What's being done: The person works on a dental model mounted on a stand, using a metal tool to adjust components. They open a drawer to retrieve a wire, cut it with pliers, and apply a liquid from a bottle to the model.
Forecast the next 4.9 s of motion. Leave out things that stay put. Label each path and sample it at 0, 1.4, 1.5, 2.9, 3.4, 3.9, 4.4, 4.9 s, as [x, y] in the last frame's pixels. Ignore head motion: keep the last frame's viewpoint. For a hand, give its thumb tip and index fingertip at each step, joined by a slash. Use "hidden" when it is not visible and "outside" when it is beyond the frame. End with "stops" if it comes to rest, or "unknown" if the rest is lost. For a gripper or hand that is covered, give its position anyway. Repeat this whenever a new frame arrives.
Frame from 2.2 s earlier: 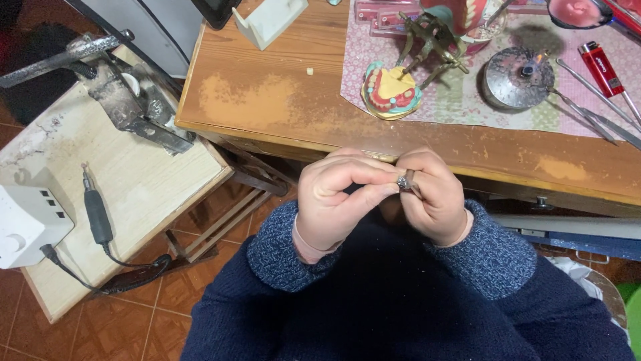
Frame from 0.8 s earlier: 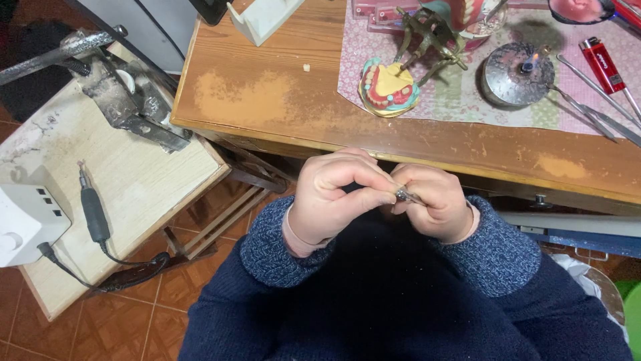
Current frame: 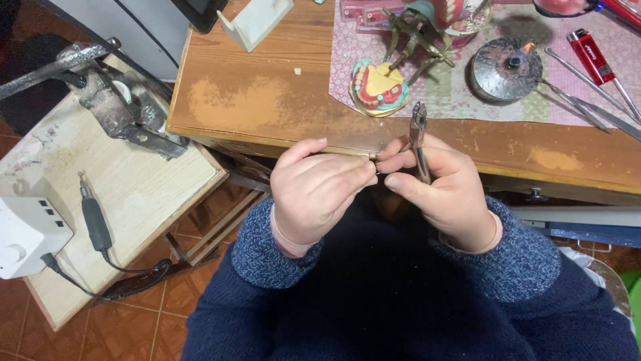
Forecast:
silver dental pliers: [420, 145] [393, 184] [392, 184] [392, 184] [393, 198] [394, 189] [401, 201] [491, 158]
small piece of metal wire: [379, 172] [365, 168] [365, 167] [367, 170] [366, 183] [362, 176] [368, 195] [398, 171]
left hand: [368, 175]/[367, 173] [363, 172]/[356, 172] [363, 170]/[353, 173] [363, 183]/[364, 161] [361, 186]/[364, 178] [358, 181]/[361, 179] [366, 199]/[364, 201] [388, 174]/[390, 174]
right hand: [390, 181]/[387, 170] [406, 216]/[372, 198] [404, 214]/[375, 200] [403, 204]/[388, 206] [406, 220]/[399, 230] [411, 213]/[402, 221] [432, 215]/[422, 220] [512, 190]/[510, 180]

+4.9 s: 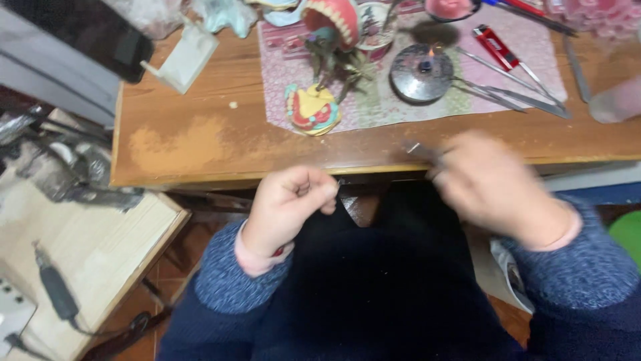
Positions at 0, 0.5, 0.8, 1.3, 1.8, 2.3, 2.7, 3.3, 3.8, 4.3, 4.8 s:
silver dental pliers: [426, 153] [492, 124] [502, 122] stops
small piece of metal wire: [340, 185] [330, 170] [351, 190] [339, 188] [329, 187] [342, 113] hidden hidden hidden hidden hidden
dental model on metal articulator stand: [322, 76] [322, 76] [322, 76] [322, 76] [322, 76] [322, 76] [317, 80] [310, 80] stops
left hand: [330, 190]/[333, 189] [322, 173]/[327, 170] [344, 193]/[349, 190] [334, 188]/[333, 172] [324, 194]/[317, 188] [314, 138]/[291, 115] [305, 135]/[294, 121] [296, 131]/[284, 116] [296, 128]/[285, 117] [302, 129]/[287, 121] [302, 129]/[287, 122]
right hand: [443, 182]/[440, 173] [485, 138]/[499, 140] [357, 195]/[357, 179] [345, 177]/[336, 170] [336, 188]/[328, 173] [349, 116]/[351, 114] [316, 117]/[318, 110] [299, 120]/[298, 117] [294, 114]/[302, 111] [305, 124]/[300, 111] [307, 132]/[299, 112]

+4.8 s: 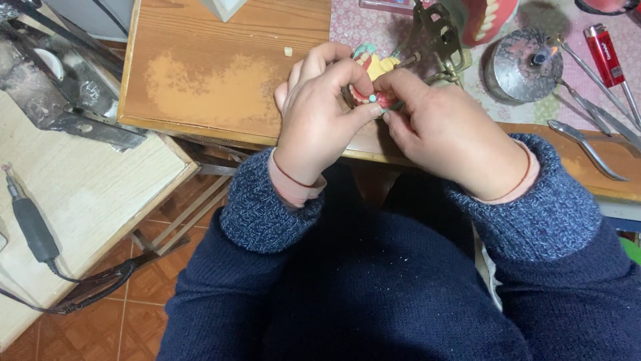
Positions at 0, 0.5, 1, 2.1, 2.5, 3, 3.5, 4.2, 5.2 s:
small piece of metal wire: hidden hidden hidden [476, 209] [506, 233] [564, 257] outside outside hidden
dental model on metal articulator stand: [411, 54] [410, 53] [421, 54] [473, 73] stops
wooden drawer with metal knob: hidden hidden hidden [569, 219] [557, 255] stops
red and black wire cutters: hidden hidden hidden hidden [559, 214] [588, 242] [584, 277] [590, 279] [574, 264]
left hand: [377, 110]/[363, 98] [380, 112]/[364, 97] [379, 119]/[367, 90] [459, 208]/[459, 207] [490, 232]/[490, 226] [554, 257]/[555, 248] [638, 295]/outside [638, 292]/outside [634, 293]/outside
right hand: [387, 116]/[383, 90] [391, 116]/[386, 82] [389, 111]/[395, 104] [543, 243]/[545, 228] [563, 278]/[562, 278] [587, 274]/[597, 261] [564, 318]/[550, 288] [571, 313]/[564, 293] [538, 270]/[537, 249]

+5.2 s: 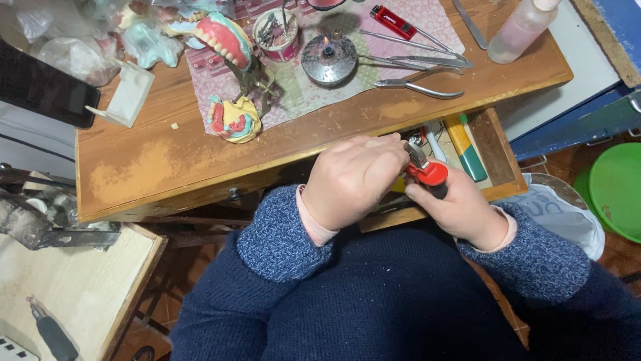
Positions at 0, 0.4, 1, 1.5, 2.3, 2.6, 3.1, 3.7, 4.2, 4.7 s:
silver dental pliers: [417, 86] [417, 86] [417, 86] [417, 86] [426, 102] [423, 112] [355, 122] [351, 125] stops
small piece of metal wire: hidden hidden [379, 175] [375, 184] [339, 171] [332, 162] [334, 133] stops
red and black wire cutters: [429, 172] [436, 157] hidden hidden [418, 160] stops
left hand: [398, 167]/[400, 156] [372, 155]/[367, 150] [367, 190]/[375, 178] [372, 188]/[371, 189] [333, 172]/[337, 172] [326, 161]/[330, 162] [327, 135]/[327, 136] stops
right hand: [409, 191]/[404, 176] [450, 183]/[455, 154] [392, 175]/[390, 175] [377, 181]/[381, 174] [439, 112]/[447, 111] [435, 126]/[433, 159] [382, 129]/[366, 121] [377, 132]/[369, 127] stops

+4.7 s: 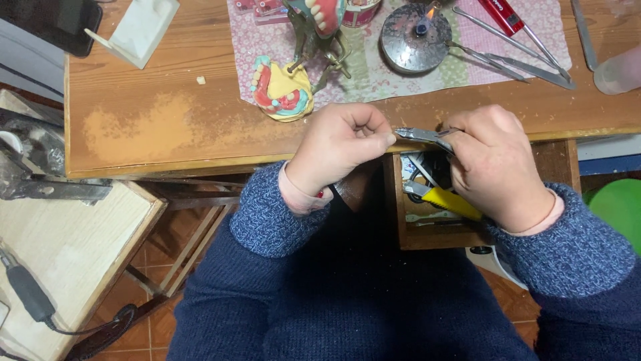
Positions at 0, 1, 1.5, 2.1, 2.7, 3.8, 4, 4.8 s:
silver dental pliers: [429, 136] [442, 131] [433, 143] [436, 150] [441, 172] [450, 173] [446, 172] [578, 10]
small piece of metal wire: [395, 134] [402, 137] [397, 141] [401, 146] [406, 172] [416, 158] [427, 151] [394, 157]
left hand: [391, 139]/[388, 139] [391, 145]/[395, 138] [392, 146]/[385, 151] [397, 153]/[389, 158] [401, 174]/[393, 171] [418, 170]/[416, 146] [411, 165]/[432, 147] [387, 155]/[383, 151]
right hand: [447, 147]/[443, 142] [480, 149]/[473, 142] [468, 162]/[465, 152] [469, 168]/[467, 165] [484, 192]/[479, 190] [473, 206]/[486, 213] [466, 207]/[482, 215] [572, 59]/[571, 50]

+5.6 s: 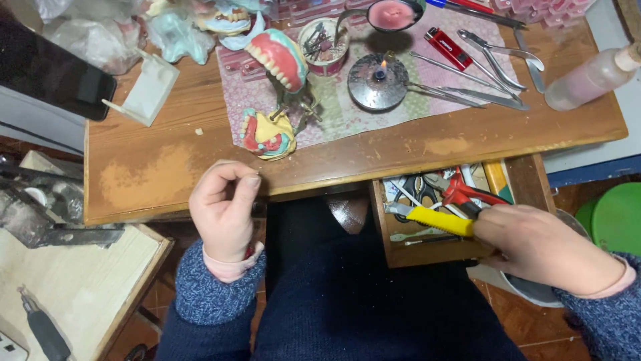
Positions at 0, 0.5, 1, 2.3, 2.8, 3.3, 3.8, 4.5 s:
small piece of metal wire: [259, 173] hidden hidden [244, 154] [247, 155] [244, 159] [261, 156] [269, 169]
wooden drawer with metal knob: [463, 213] [467, 174] [453, 176] [453, 176] [453, 176] [453, 176] [453, 176] hidden
plastic bottle of pink liquid: [591, 79] [591, 79] hidden [306, 181] [308, 181] [559, 93] hidden hidden
left hand: [257, 177]/[253, 176] [235, 173]/[233, 173] [240, 148]/[240, 147] [243, 156]/[241, 152] [245, 157]/[243, 154] [244, 164]/[242, 163] [261, 159]/[253, 155] [266, 174]/[258, 169]
right hand: [486, 256]/[487, 240] [503, 165]/[539, 170] unknown

